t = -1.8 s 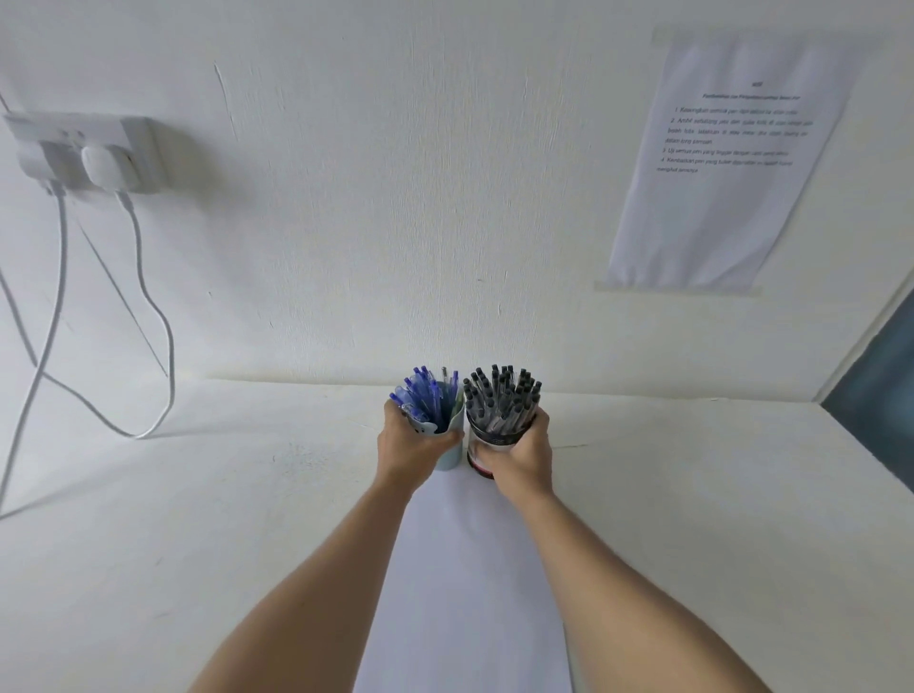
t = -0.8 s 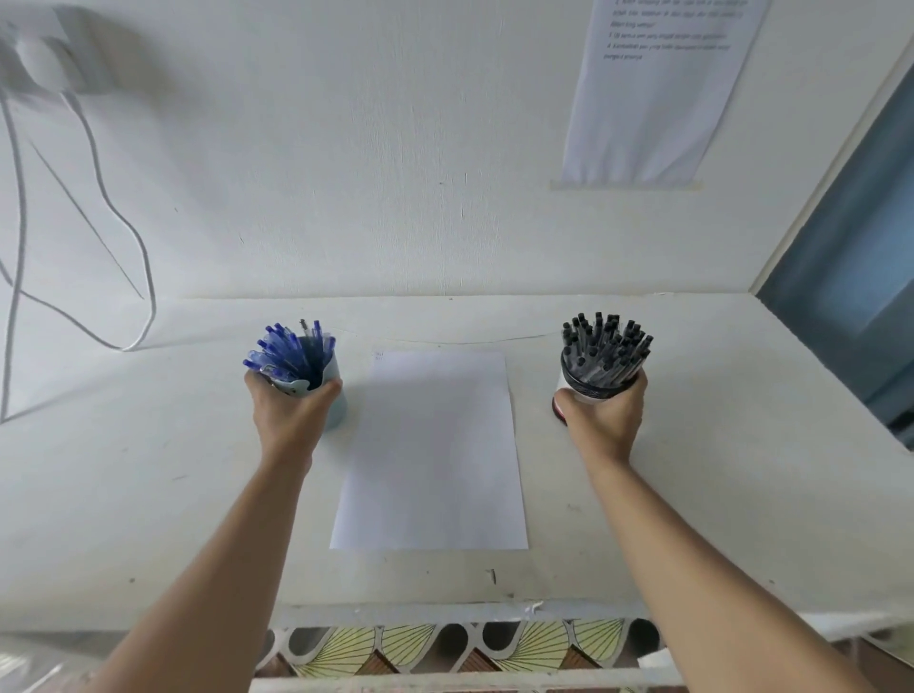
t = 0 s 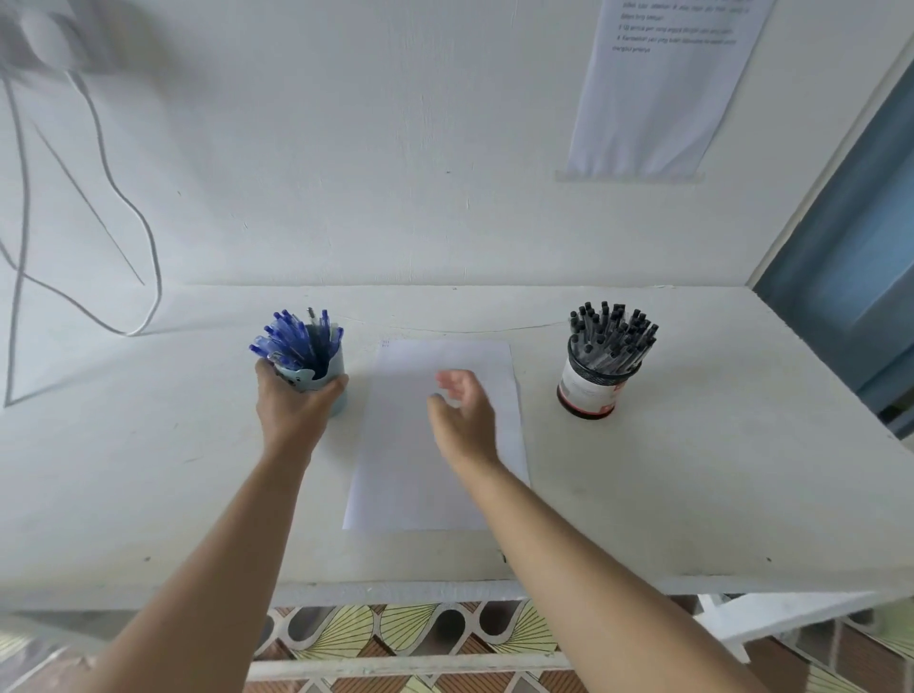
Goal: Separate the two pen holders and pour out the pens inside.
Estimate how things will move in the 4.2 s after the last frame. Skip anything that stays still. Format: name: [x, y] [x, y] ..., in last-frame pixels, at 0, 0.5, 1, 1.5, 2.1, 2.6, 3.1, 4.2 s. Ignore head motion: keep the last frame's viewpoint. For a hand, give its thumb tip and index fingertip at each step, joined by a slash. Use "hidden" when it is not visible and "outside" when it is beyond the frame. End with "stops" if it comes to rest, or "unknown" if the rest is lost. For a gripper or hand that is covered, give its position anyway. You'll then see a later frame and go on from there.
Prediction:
teal pen holder: [314, 380] [224, 391] [216, 383] [129, 403] [222, 344] [374, 296] [389, 292] [390, 297]
bunch of blue pens: [299, 342] [279, 388] [297, 407] [281, 404] stops
left hand: [342, 376]/[294, 363] [255, 420]/[234, 355] [214, 432]/[245, 364] [146, 456]/[155, 373] [254, 369]/[189, 321] [393, 310]/[349, 280] [408, 311]/[351, 280] [503, 386]/[483, 354]
right hand: [437, 400]/[439, 378] [352, 409]/[353, 377] [352, 402]/[353, 378] [352, 403]/[351, 378] [372, 385]/[372, 362] [443, 376]/[452, 346] [439, 374]/[450, 346] [564, 395]/[618, 354]

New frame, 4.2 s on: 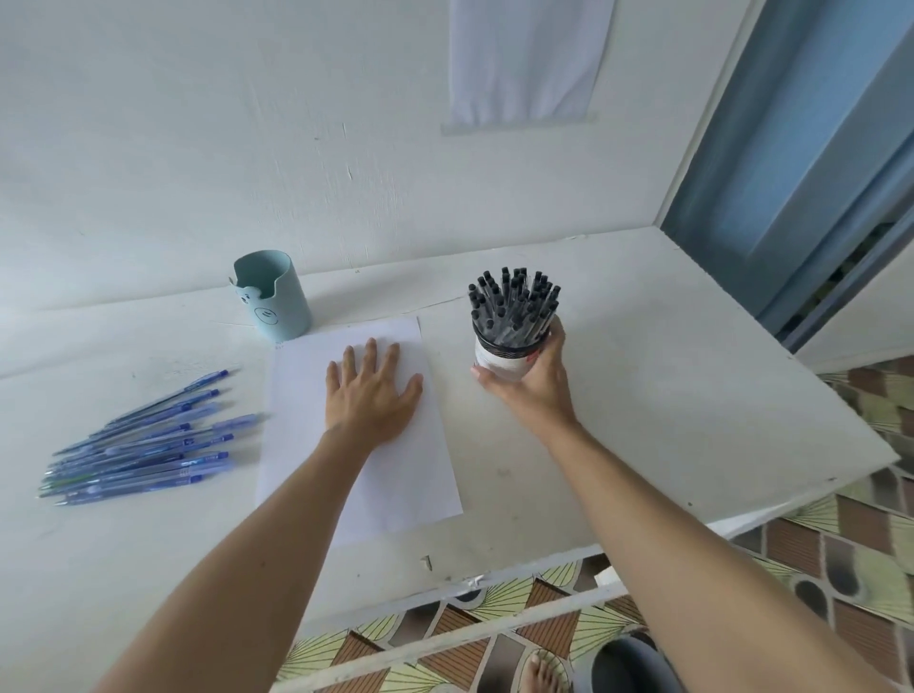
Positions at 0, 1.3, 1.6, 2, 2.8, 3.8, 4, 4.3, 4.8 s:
black mesh pen holder: [510, 347] [625, 334] [659, 345] [701, 346] [677, 330] [412, 273] [397, 276] stops
bunch of black pens: [513, 304] [554, 366] [566, 385] [582, 385] [586, 373] stops
right hand: [477, 374]/[527, 321] [642, 370]/[604, 314] [680, 394]/[642, 325] [709, 382]/[685, 321] [638, 362]/[712, 314] [395, 301]/[428, 268] [389, 303]/[420, 267] [392, 307]/[423, 272] [452, 343]/[439, 323]

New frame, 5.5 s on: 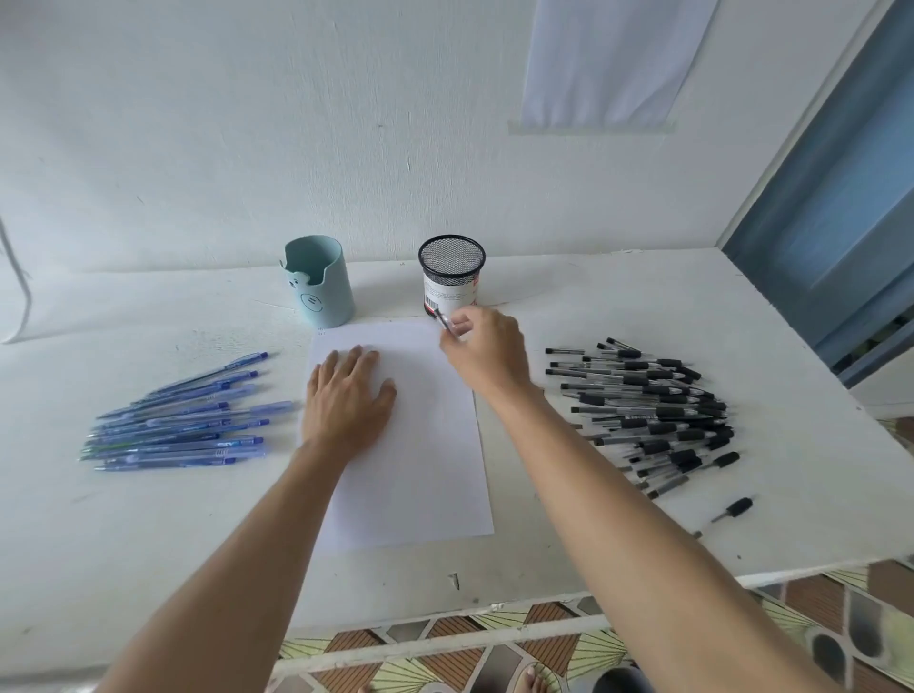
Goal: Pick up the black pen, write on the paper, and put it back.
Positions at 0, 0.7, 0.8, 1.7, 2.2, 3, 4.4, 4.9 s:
white sheet of paper: [396, 432] [396, 432] [396, 432] [378, 471] [381, 489] stops
black pen: [451, 334] [400, 398] [395, 399] [330, 367] [327, 325] [324, 316] [331, 320] [337, 311]
left hand: [385, 377]/[371, 354] [413, 383]/[381, 388] [403, 389]/[385, 395] [297, 308]/[320, 367] [368, 313]/[361, 323] [346, 336]/[332, 338] [354, 341]/[336, 339] [353, 298]/[345, 308]
right hand: [449, 333]/[449, 328] [443, 368]/[432, 340] [440, 372]/[433, 343] [415, 415]/[426, 380] [417, 409]/[410, 361] [410, 411]/[410, 363] [408, 412]/[411, 362] [401, 409]/[414, 369]

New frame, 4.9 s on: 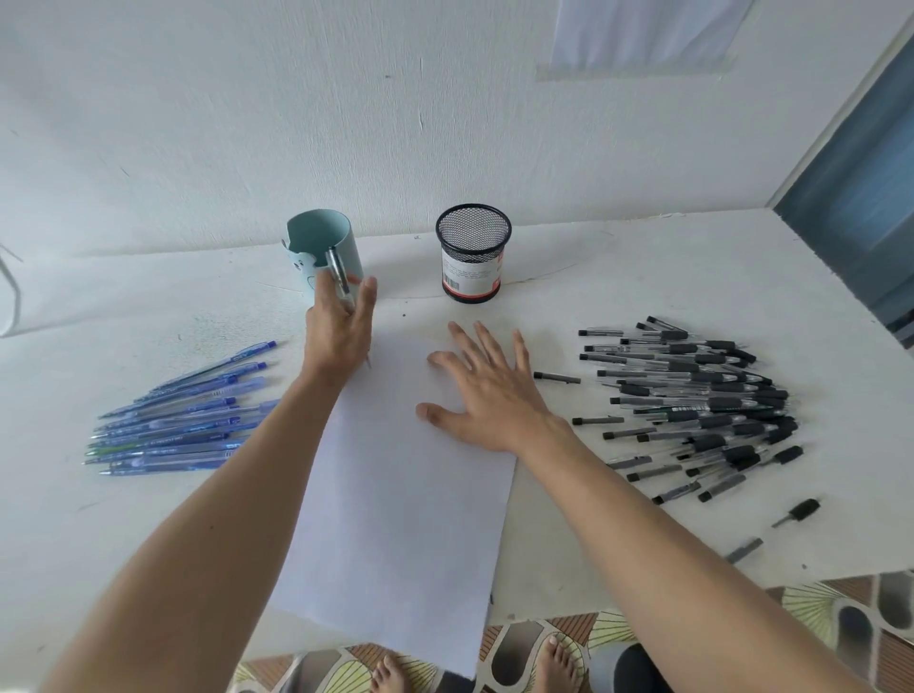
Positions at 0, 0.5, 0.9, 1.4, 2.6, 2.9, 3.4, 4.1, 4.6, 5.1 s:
white sheet of paper: [404, 486] [418, 464] [414, 456] [414, 456] [414, 456] [414, 456] [414, 456] [402, 463] [400, 466] [393, 469]
black pen: [347, 296] [345, 326] [222, 282] [224, 289] [233, 290] stops
black pen: [577, 380] [577, 380] [577, 380] [577, 380] [543, 353] [455, 362] [421, 403] [340, 318] [319, 331] [288, 317]
left hand: [364, 280]/[356, 291] [350, 308]/[367, 326] [214, 305]/[226, 304] [228, 294]/[218, 299] [421, 369]/[400, 332] [374, 363]/[379, 334] [427, 376]/[390, 391] [343, 310]/[354, 301] [268, 270]/[311, 310] [330, 297]/[321, 304]
right hand: [421, 403]/[433, 357] [417, 388]/[416, 339] [395, 379]/[397, 332] [392, 376]/[395, 328] [529, 349]/[521, 338] [437, 320]/[436, 298] [469, 333]/[455, 324] [430, 390]/[446, 347] [429, 393]/[432, 340] [421, 398]/[427, 341]

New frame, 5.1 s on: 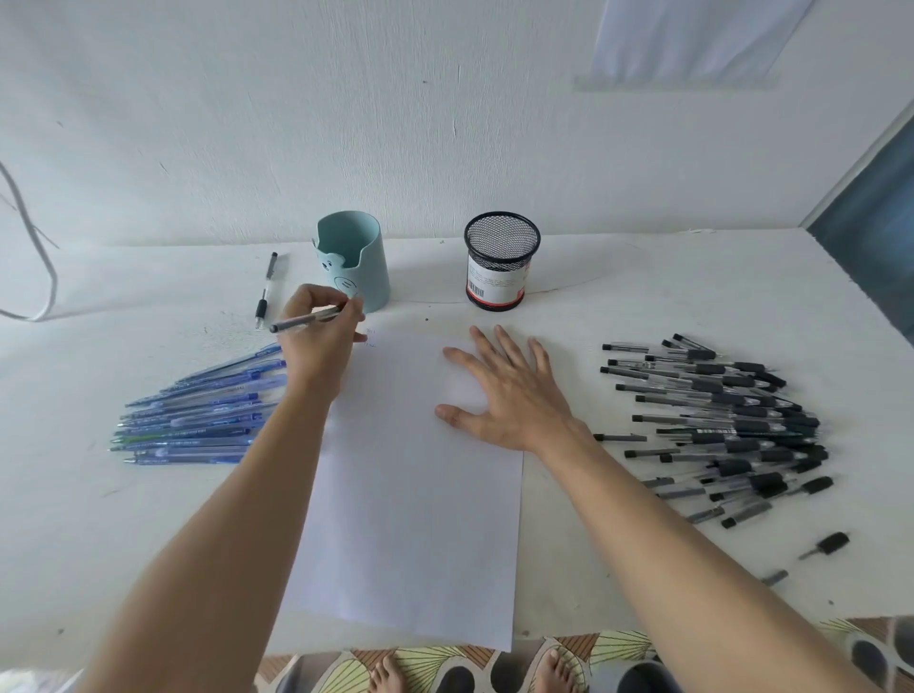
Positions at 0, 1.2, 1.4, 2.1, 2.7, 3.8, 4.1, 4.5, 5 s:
black pen: [314, 317] [323, 311] [327, 312] [332, 313] [308, 311] [259, 266] [269, 287] stops
left hand: [356, 299]/[347, 306] [342, 337]/[330, 332] [344, 338]/[331, 334] [350, 337]/[339, 334] [292, 279]/[308, 292] [261, 287]/[262, 287] [293, 279]/[285, 278] [440, 371]/[428, 335] [439, 370]/[429, 335]
right hand: [442, 405]/[449, 347] [443, 404]/[449, 347] [443, 404]/[449, 347] [442, 405]/[449, 347] [441, 406]/[449, 347] [443, 405]/[451, 343] [441, 407]/[451, 346] [454, 387]/[450, 352] [638, 348]/[625, 355]

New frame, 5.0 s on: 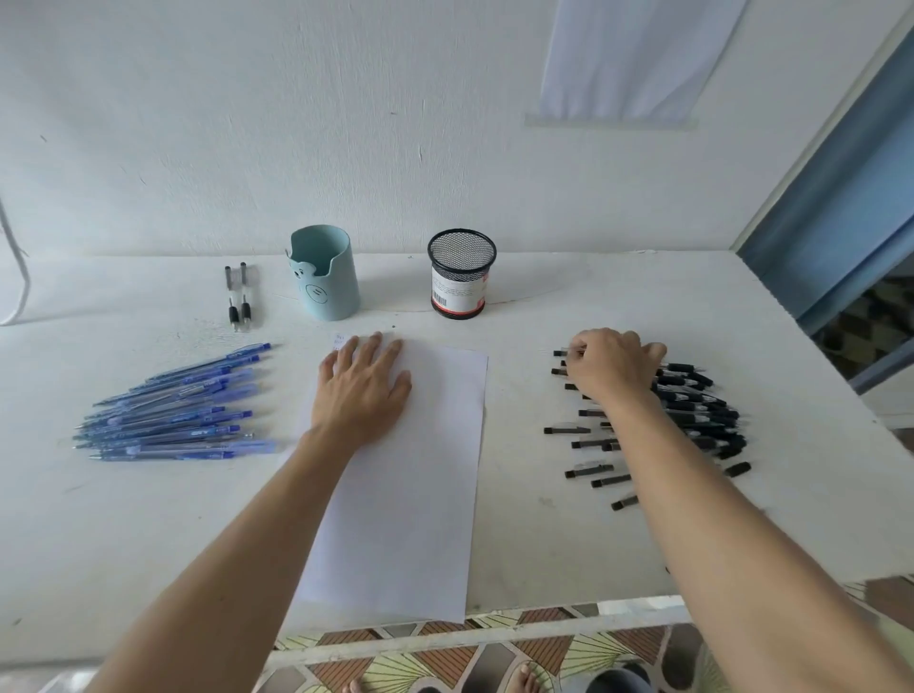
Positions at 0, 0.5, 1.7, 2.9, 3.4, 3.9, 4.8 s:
black pen: [588, 354] [484, 352] [391, 358] [280, 323] [290, 318] [291, 320] [283, 322]
left hand: [403, 371]/[394, 340] [398, 372]/[393, 343] [392, 358]/[387, 365] [315, 336]/[307, 337] [307, 347]/[298, 339] stops
right hand: [583, 351]/[573, 358] [473, 329]/[468, 316] [471, 371]/[464, 348] [469, 379]/[465, 357] stops

